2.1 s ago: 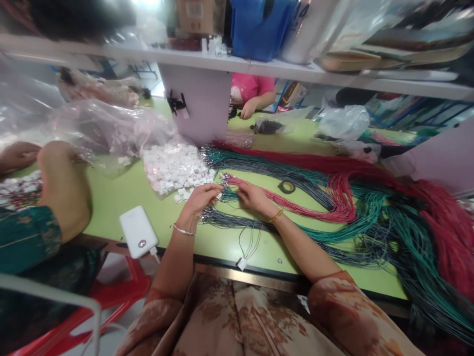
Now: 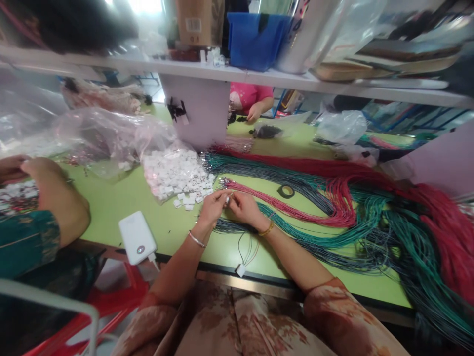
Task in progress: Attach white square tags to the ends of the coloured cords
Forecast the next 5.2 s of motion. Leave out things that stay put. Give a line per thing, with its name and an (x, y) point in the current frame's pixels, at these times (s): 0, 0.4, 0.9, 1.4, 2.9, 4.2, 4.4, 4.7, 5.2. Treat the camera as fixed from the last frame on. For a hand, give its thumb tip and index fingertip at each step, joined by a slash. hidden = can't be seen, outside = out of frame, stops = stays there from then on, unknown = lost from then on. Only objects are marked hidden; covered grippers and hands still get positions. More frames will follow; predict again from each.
white square tag: (227, 200) (223, 196) (224, 196) (226, 197) hidden (250, 243) stops
white square tag: hidden hidden hidden hidden hidden (202, 186) (207, 186) (219, 193) (222, 194)
left hand: (229, 195)/(231, 193) (224, 192)/(226, 190) (226, 193)/(224, 191) (225, 193)/(225, 191) (257, 268)/(265, 261) (205, 192)/(204, 184) (213, 189)/(211, 183) (221, 191)/(221, 189) (225, 194)/(225, 192)
right hand: (229, 200)/(232, 206) (243, 185)/(244, 188) (236, 183)/(237, 186) (232, 194)/(234, 195) (236, 216)/(239, 215) (236, 208)/(237, 210) (230, 203)/(233, 204) (228, 196)/(231, 199) (230, 200)/(233, 201)

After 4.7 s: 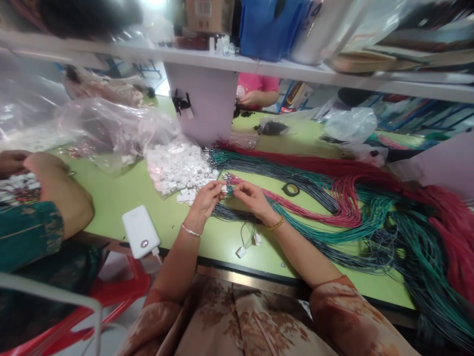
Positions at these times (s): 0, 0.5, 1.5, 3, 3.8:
white square tag: (224, 189) (227, 190) (224, 197) (232, 196) (231, 192)
left hand: (226, 187)/(225, 185) (230, 190)/(229, 188) (224, 195)/(228, 194) (236, 192)/(234, 192) (232, 190)/(231, 189)
right hand: (233, 192)/(236, 195) (235, 196)/(237, 198) (244, 190)/(244, 193) (239, 190)/(239, 194) (236, 177)/(238, 180)

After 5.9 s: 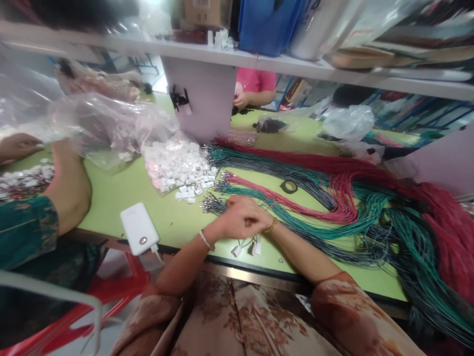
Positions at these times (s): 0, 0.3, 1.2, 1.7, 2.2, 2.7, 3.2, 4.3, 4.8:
white square tag: hidden hidden (196, 184) (219, 188) (222, 190) (226, 196) (226, 195) (219, 195) (223, 191)
left hand: (262, 227)/(259, 230) (195, 199)/(197, 199) (203, 183)/(202, 182) (220, 188)/(219, 185) (224, 193)/(223, 187) (228, 193)/(230, 191) (232, 197)/(231, 192) (221, 191)/(221, 193) (224, 189)/(223, 189)
right hand: (229, 212)/(230, 212) (232, 204)/(236, 210) (222, 192)/(227, 196) (228, 195)/(230, 198) (231, 197)/(233, 200) (232, 196)/(236, 201) (231, 197)/(237, 201) (234, 189)/(236, 192) (232, 190)/(235, 194)

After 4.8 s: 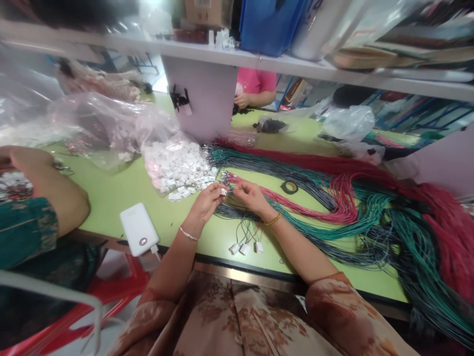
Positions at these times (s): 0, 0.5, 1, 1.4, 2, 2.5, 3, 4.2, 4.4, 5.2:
black tape roll: (289, 187) (289, 187) (289, 187) (289, 187) (289, 187) (289, 187) (289, 187) (286, 186) (281, 188) (251, 202)
white square tag: (224, 192) (226, 193) (229, 194) (227, 195) (225, 192) (226, 193) (226, 193) (224, 201) (232, 201) (236, 195)
left hand: (225, 190)/(224, 190) (232, 194)/(230, 191) (232, 194)/(232, 190) (231, 192)/(230, 190) (227, 190)/(225, 188) (228, 190)/(228, 188) (227, 190)/(228, 187) (237, 201)/(232, 201) (238, 197)/(236, 195) (246, 195)/(245, 198)
right hand: (233, 190)/(236, 195) (231, 192)/(236, 197) (237, 185)/(237, 190) (250, 178)/(249, 180) (230, 185)/(232, 188) (235, 192)/(240, 196) (235, 193)/(240, 197) (285, 187)/(288, 190) unknown

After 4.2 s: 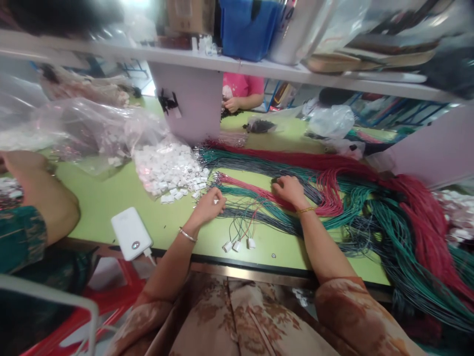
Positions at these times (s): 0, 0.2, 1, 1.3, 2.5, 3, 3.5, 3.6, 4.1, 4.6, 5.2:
black tape roll: (276, 184) (271, 186) (242, 200) (239, 201) (248, 204) (246, 215) (237, 309) (243, 253) (264, 176) (283, 182) (283, 182)
white square tag: (216, 201) (225, 200) (228, 195) (229, 196) hidden (231, 200) (231, 193) (240, 201) (249, 222) (262, 249) (262, 249)
left hand: (229, 200)/(224, 200) (229, 197)/(228, 195) (237, 194)/(236, 197) (237, 194)/(237, 198) (237, 198)/(234, 202) (241, 199)/(237, 204) (240, 195)/(239, 201) (245, 197)/(243, 199) (281, 264)/(270, 250) (203, 194)/(205, 192) unknown

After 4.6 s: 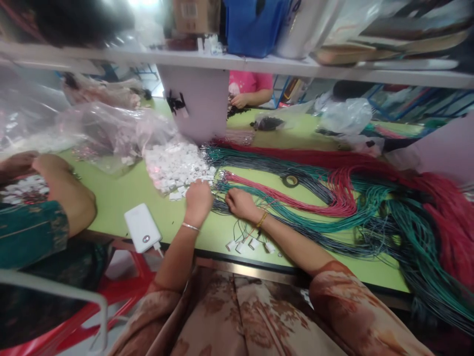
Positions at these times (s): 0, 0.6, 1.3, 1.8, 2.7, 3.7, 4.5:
white square tag: hidden hidden (222, 183) (227, 187) (217, 194) (227, 187) (229, 187)
right hand: (229, 199)/(230, 201) (232, 195)/(232, 197) (228, 186)/(230, 190) (230, 190)/(233, 194) (229, 190)/(229, 192) (236, 189)/(242, 193) (236, 189)/(242, 193)

